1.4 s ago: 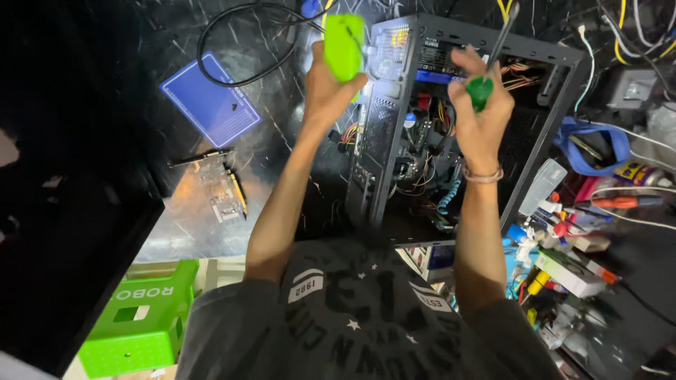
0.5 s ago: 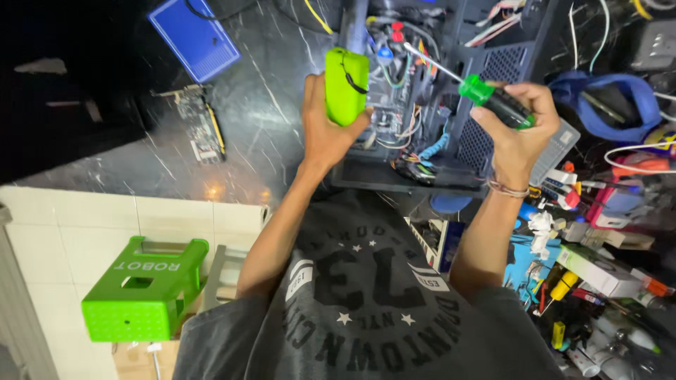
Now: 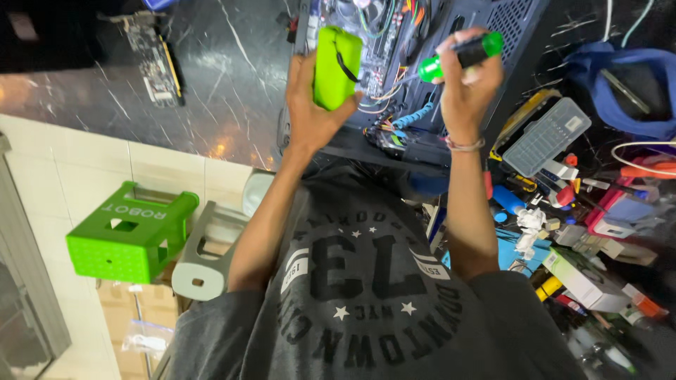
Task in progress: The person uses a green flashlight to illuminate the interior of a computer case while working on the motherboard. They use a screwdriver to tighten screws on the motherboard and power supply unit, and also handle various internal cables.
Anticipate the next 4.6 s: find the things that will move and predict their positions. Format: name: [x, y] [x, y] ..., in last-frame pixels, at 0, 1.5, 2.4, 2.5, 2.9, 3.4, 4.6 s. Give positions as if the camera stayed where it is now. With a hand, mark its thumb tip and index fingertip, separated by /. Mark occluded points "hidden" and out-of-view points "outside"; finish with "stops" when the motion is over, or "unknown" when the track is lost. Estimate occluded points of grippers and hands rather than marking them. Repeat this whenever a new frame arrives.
green flashlight: [336, 68] [357, 68] [357, 68] [357, 68] [356, 69] [356, 71] [346, 79]
green and black screwdriver: [431, 70] [400, 76] [396, 79] [396, 80] [399, 80] [414, 82] [419, 88]
left hand: [361, 93]/[325, 51] [376, 94]/[347, 55] [375, 93]/[346, 55] [375, 94]/[346, 56] [375, 94]/[345, 55] [375, 96]/[343, 55] [363, 98]/[329, 65]
right hand: [446, 50]/[457, 38] [395, 80]/[411, 63] [393, 86]/[406, 68] [395, 86]/[406, 68] [398, 84]/[410, 66] [424, 77]/[434, 64] [434, 76]/[439, 63]

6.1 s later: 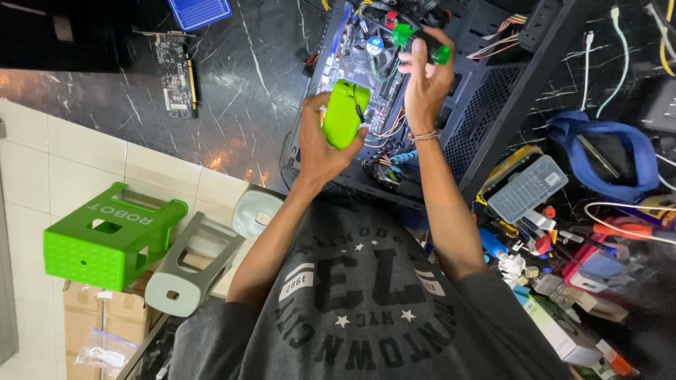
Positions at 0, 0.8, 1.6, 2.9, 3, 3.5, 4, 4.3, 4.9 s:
green flashlight: [344, 113] [344, 115] [344, 115] [345, 114] [344, 114] [346, 114] [372, 135] [382, 150] [364, 119]
green and black screwdriver: [401, 34] [397, 27] [402, 35] [393, 32] [393, 32] [404, 41] [477, 154] [490, 163] [445, 206]
left hand: [363, 130]/[331, 97] [361, 132]/[329, 98] [362, 131]/[330, 99] [362, 130]/[332, 98] [362, 130]/[331, 98] [365, 131]/[332, 98] [372, 160]/[365, 119] [373, 178]/[381, 135] [374, 141]/[364, 106]
right hand: [419, 46]/[423, 34] [420, 40]/[399, 48] [424, 47]/[419, 35] [409, 41]/[415, 28] [408, 43]/[417, 28] [419, 52]/[427, 38] [528, 136]/[500, 135] [547, 144]/[506, 144] [411, 175]/[404, 184]

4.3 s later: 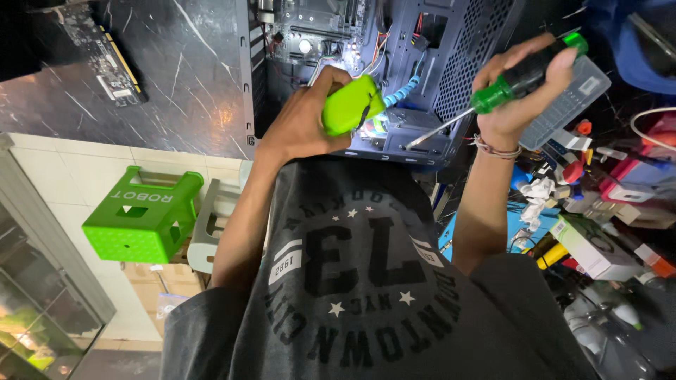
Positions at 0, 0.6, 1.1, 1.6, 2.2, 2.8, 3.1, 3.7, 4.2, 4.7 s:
green flashlight: [351, 106] [311, 78] [306, 77] [300, 78] [299, 82] [311, 55] [259, 39] outside outside outside
green and black screwdriver: [489, 98] [437, 161] [431, 161] [446, 106] [441, 106] [345, 132] [273, 107] [185, 67] [186, 67] [154, 63]
left hand: [347, 141]/[346, 87] [328, 106]/[308, 58] [326, 105]/[301, 56] [324, 103]/[306, 56] [324, 106]/[304, 60] [279, 104]/[241, 6] outside outside outside [214, 41]/[209, 74]
right hand: [568, 60]/[512, 66] [389, 132]/[387, 140] [383, 132]/[391, 140] [436, 39]/[423, 85] [432, 40]/[419, 87] [314, 93]/[323, 93] [260, 58]/[275, 71] [169, 13]/[188, 37] [174, 4]/[182, 24] [129, 2]/[144, 33]

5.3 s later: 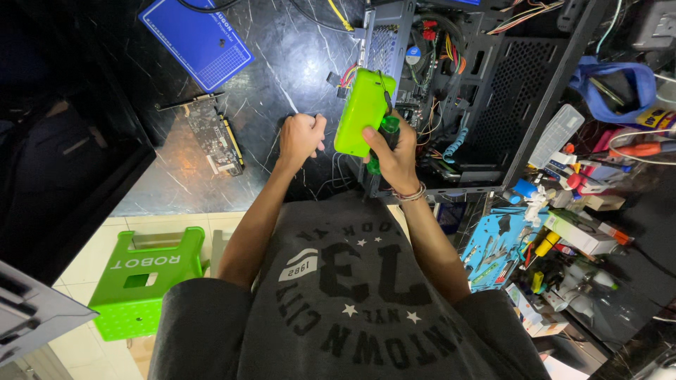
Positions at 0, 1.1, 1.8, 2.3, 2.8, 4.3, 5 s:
green flashlight: [364, 112] [391, 133] [420, 158] [434, 134] [423, 116] [423, 118] [432, 132]
green and black screwdriver: [375, 164] [406, 186] [522, 129] [453, 115] [443, 158] [401, 84] [410, 98]
left hand: [323, 121]/[323, 143] [367, 142]/[371, 135] [454, 171]/[422, 149] [467, 149]/[441, 125] [453, 134]/[421, 109] [448, 140]/[418, 104] [457, 155]/[427, 117]
right hand: [365, 127]/[361, 144] [393, 146]/[394, 158] [582, 105]/[542, 108] [486, 132]/[471, 119] [458, 63]/[458, 52] [444, 33]/[439, 31] [462, 89]/[462, 93]

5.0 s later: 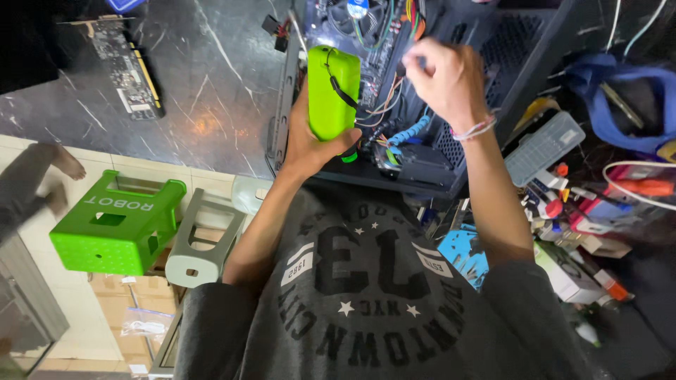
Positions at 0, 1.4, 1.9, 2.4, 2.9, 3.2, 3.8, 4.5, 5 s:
green flashlight: [333, 92] [352, 108] [353, 111] [354, 109] [354, 109] [354, 108] [351, 108] stops
green and black screwdriver: [301, 38] [327, 79] [330, 82] [329, 81] [328, 81] [327, 80] [323, 81] stops
blue coiled data cable: [412, 130] [412, 130] [411, 130] [413, 136] [410, 135] [406, 132] [402, 134] stops
left hand: [358, 128]/[332, 73] [365, 146]/[357, 95] [364, 149]/[358, 100] [364, 148]/[358, 99] [364, 147]/[358, 96] [363, 144]/[356, 95] [361, 144]/[353, 93] [362, 144]/[354, 100] [359, 143]/[350, 99]
right hand: [405, 53]/[407, 60] [429, 110]/[411, 107] [430, 110]/[438, 98] [435, 127]/[435, 104] [413, 86]/[414, 109] [390, 83]/[386, 91] [392, 74]/[389, 90] [392, 67]/[391, 72] [390, 72]/[390, 77]

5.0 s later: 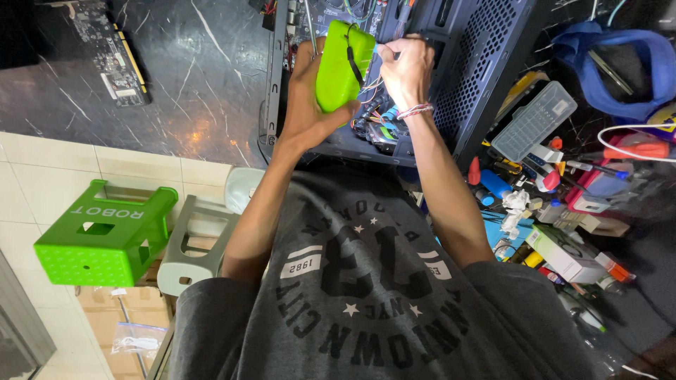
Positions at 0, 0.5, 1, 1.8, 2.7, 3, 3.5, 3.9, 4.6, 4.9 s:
right hand: [382, 49]/[382, 54] [382, 50]/[384, 50] [379, 52]/[384, 52] [384, 48]/[386, 51] [386, 85]/[401, 86] [390, 86]/[399, 72] [394, 72]/[416, 49] [395, 66]/[415, 37] [394, 95]/[395, 99] [404, 96]/[402, 89]

